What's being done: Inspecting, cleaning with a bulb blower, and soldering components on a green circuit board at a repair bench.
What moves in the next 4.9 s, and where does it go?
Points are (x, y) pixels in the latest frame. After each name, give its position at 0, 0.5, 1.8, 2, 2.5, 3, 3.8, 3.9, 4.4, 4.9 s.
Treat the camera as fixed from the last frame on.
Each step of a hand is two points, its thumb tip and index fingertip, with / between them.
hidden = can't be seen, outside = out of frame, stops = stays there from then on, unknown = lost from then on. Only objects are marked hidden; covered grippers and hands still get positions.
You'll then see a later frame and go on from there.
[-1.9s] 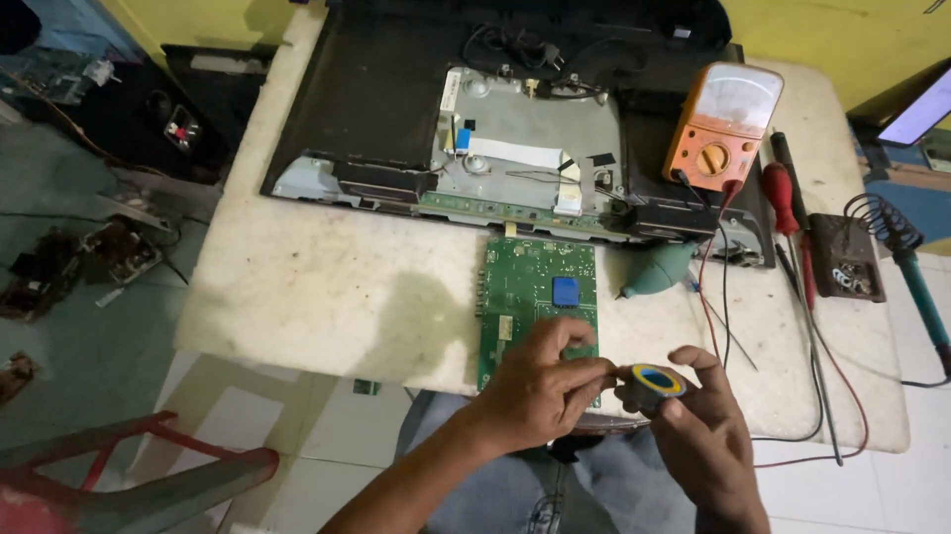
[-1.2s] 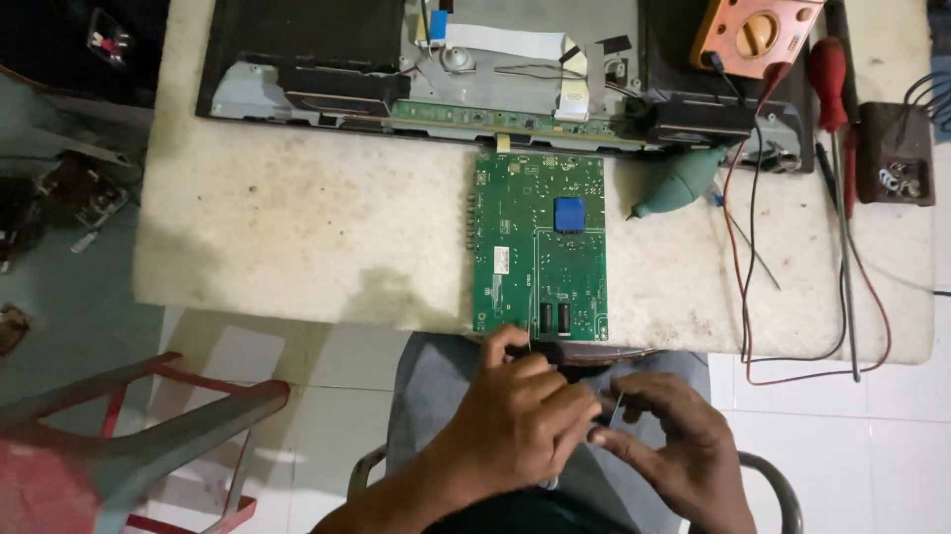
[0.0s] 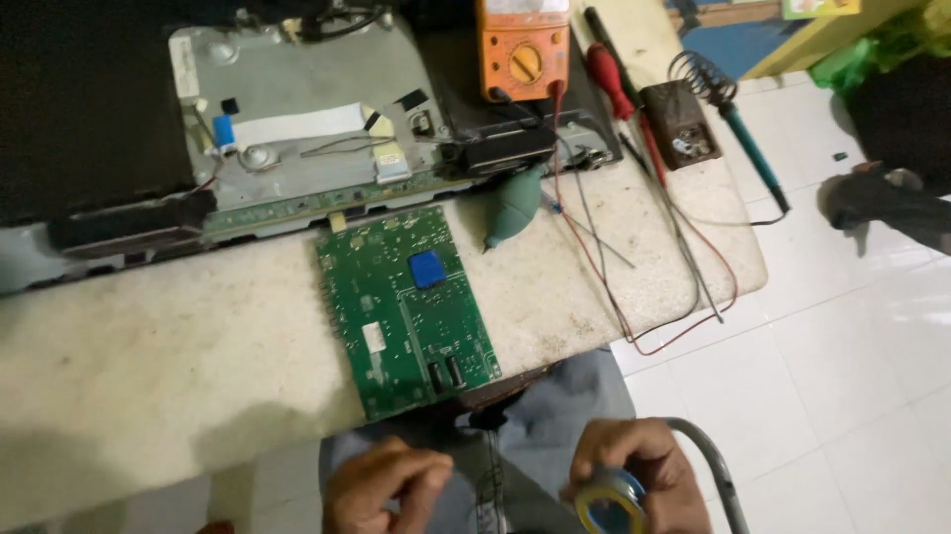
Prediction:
blue solder wire spool: (609, 501) (485, 496) (307, 335) (312, 332) (315, 339) (320, 345) (286, 330) (289, 310) (302, 268) (303, 271)
green circuit board: (409, 310) (409, 310) (409, 313) (411, 311) (417, 320) (420, 328) (396, 297) (396, 273) (396, 238) (394, 241)
green rubber bulb blower: (514, 206) (514, 206) (514, 206) (514, 206) (514, 206) (520, 202) (539, 211) stops
left hand: (440, 465)/(455, 463) outside/(487, 496) (327, 312)/(320, 302) (340, 314)/(323, 301) (347, 323)/(324, 301) (350, 324)/(335, 320) (318, 301)/(304, 316) (317, 285)/(304, 296) (326, 247)/(314, 241) (323, 247)/(317, 239)
right hand: (649, 508)/(608, 460) outside/(512, 478) (473, 300)/(479, 290) (475, 305)/(479, 297) (480, 310)/(480, 303) (487, 231)/(546, 210) (461, 292)/(462, 275) (464, 261)/(462, 253) (467, 226)/(463, 215) (463, 237)/(460, 227)

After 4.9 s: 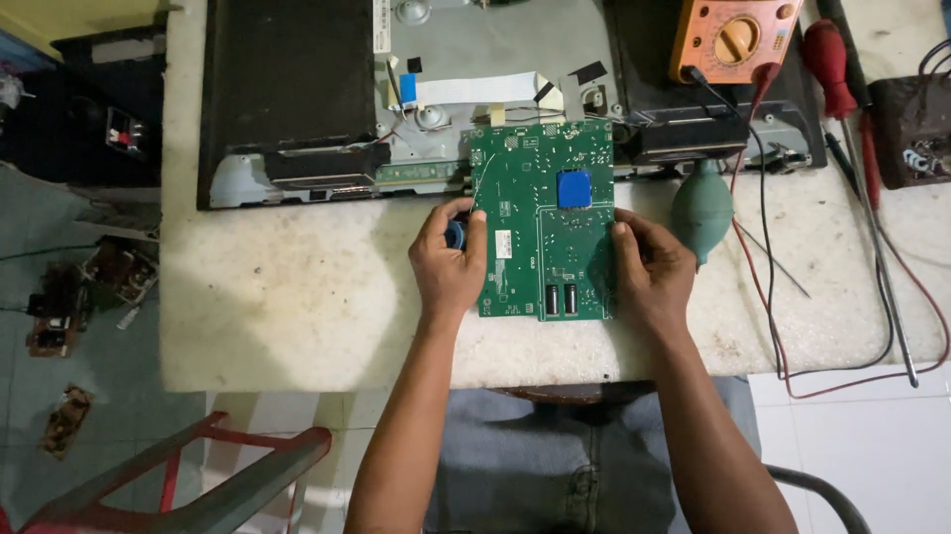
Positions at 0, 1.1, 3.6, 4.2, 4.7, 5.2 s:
blue solder wire spool: (455, 234) (453, 240) (459, 243) (452, 241) (454, 242) (472, 253)
teal soldering iron: outside outside outside outside (924, 237) (786, 295)
left hand: (477, 215)/(473, 206) (478, 216)/(469, 212) (481, 221)/(475, 217) (477, 219)/(471, 214) (483, 217)/(472, 214) (496, 220)/(494, 206)
right hand: (617, 228)/(615, 216) (627, 228)/(622, 216) outside outside unknown

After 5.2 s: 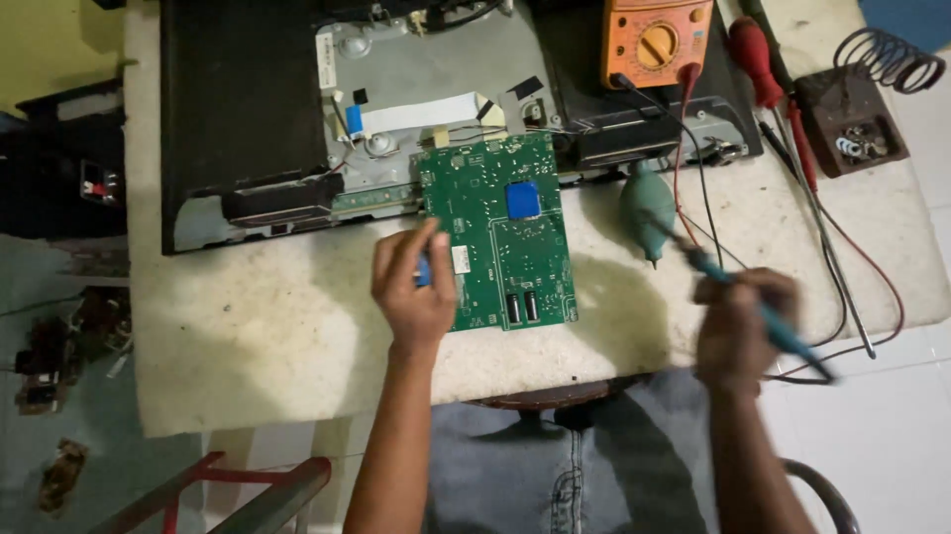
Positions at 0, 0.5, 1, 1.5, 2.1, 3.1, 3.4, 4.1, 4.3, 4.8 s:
blue solder wire spool: (422, 268) (498, 297) (519, 298) (517, 292) (515, 288) (513, 288) stops
teal soldering iron: (724, 280) (677, 287) (663, 284) (659, 281) (655, 279) (657, 277) (655, 277) (656, 277) (660, 273) (653, 278)
left hand: (442, 235)/(438, 222) (524, 269)/(514, 260) (537, 264)/(529, 269) (535, 259)/(528, 263) (533, 256)/(528, 259) (531, 257)/(527, 262) (531, 256)/(528, 263) (529, 257)/(526, 262) stops
right hand: (747, 288)/(756, 277) (689, 283)/(682, 274) (670, 279)/(665, 266) (660, 274)/(657, 262) (654, 272)/(649, 260) (660, 269)/(653, 258) (657, 268)/(651, 258) (658, 270)/(652, 259) (670, 274)/(667, 255) (653, 271)/(650, 257)

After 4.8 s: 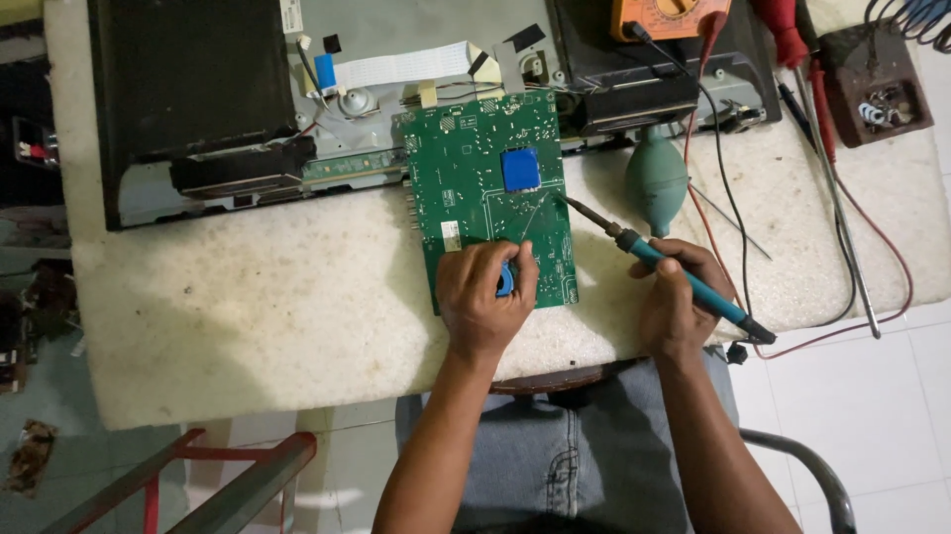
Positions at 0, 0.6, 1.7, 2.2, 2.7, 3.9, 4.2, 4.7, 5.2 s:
blue solder wire spool: (504, 277) (504, 276) (503, 276) (465, 285) (330, 260) (442, 271) stops
teal soldering iron: (664, 267) (658, 263) (657, 263) (690, 247) (690, 246) (616, 266) (605, 266) stops
left hand: (522, 245)/(519, 249) (523, 243)/(520, 249) (521, 243)/(519, 253) (483, 247)/(479, 253) (339, 223)/(332, 215) (458, 234)/(457, 235) (457, 241)/(459, 241) stops
right hand: (664, 260)/(659, 243) (656, 255)/(651, 242) (657, 255)/(652, 241) (704, 256)/(700, 236) (710, 252)/(701, 235) (614, 261)/(616, 246) (601, 257)/(602, 243) (592, 254)/(594, 243) (591, 253)/(593, 243)

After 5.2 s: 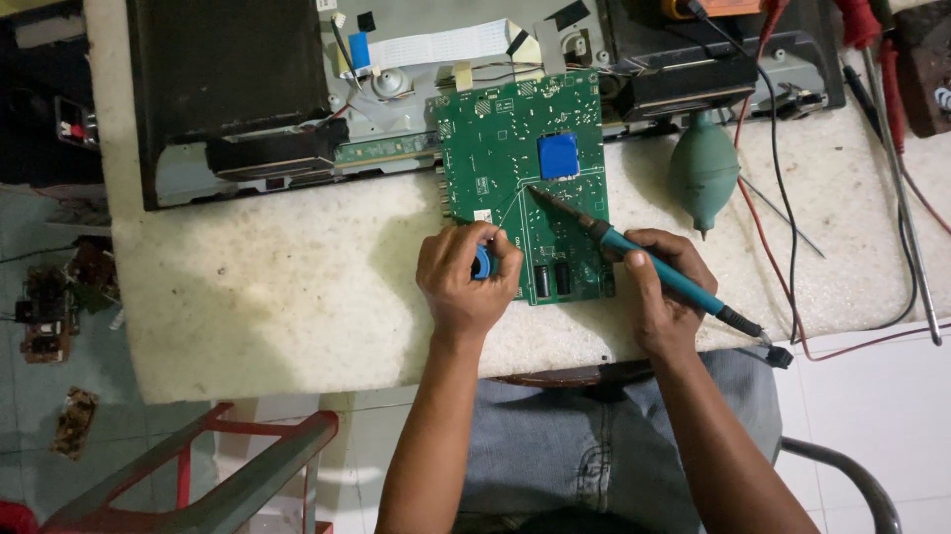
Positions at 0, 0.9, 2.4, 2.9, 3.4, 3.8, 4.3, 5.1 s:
blue solder wire spool: (480, 263) (432, 216) (425, 270) (423, 263) (424, 264) (424, 247) (444, 238) (484, 254)
teal soldering iron: (642, 260) (776, 222) (771, 233) (771, 233) (770, 233) (772, 231) (739, 250) (696, 277)
left hand: (496, 235)/(499, 232) (457, 197)/(442, 193) (451, 239)/(436, 227) (448, 231)/(436, 222) (448, 231)/(437, 222) (449, 219)/(440, 211) (455, 210)/(448, 206) (501, 220)/(505, 214)
right hand: (631, 248)/(634, 238) (809, 234)/(793, 229) (802, 244)/(786, 235) (799, 245)/(786, 235) (797, 242)/(785, 233) (799, 239)/(789, 232) (751, 253)/(746, 240) (699, 270)/(696, 257)

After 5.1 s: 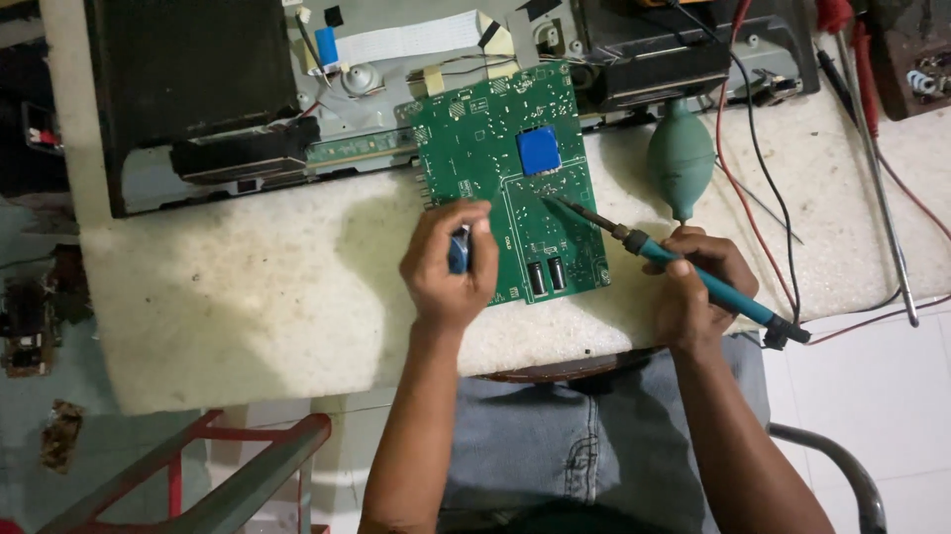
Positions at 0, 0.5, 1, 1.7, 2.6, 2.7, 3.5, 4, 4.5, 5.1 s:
blue solder wire spool: (459, 251) (454, 211) (477, 217) (482, 218) (483, 219) (484, 221) (482, 220) (482, 219) (395, 209) (349, 201)
teal soldering iron: (675, 266) (674, 271) (664, 265) (666, 263) (668, 263) (669, 264) (668, 260) (666, 261) (727, 221) (729, 223)
left hand: (476, 214)/(479, 208) (479, 184)/(478, 187) (497, 194)/(501, 199) (506, 199)/(508, 203) (510, 199)/(514, 204) (511, 200)/(514, 205) (508, 198)/(510, 203) (507, 199)/(508, 203) (431, 173)/(414, 177) (372, 175)/(362, 164)
right hand: (677, 258)/(674, 245) (676, 265)/(675, 252) (665, 260)/(664, 250) (658, 251)/(658, 241) (666, 255)/(662, 244) (663, 254)/(660, 244) (659, 250)/(657, 238) (655, 249)/(653, 237) (744, 236)/(737, 209) (762, 240)/(747, 213)

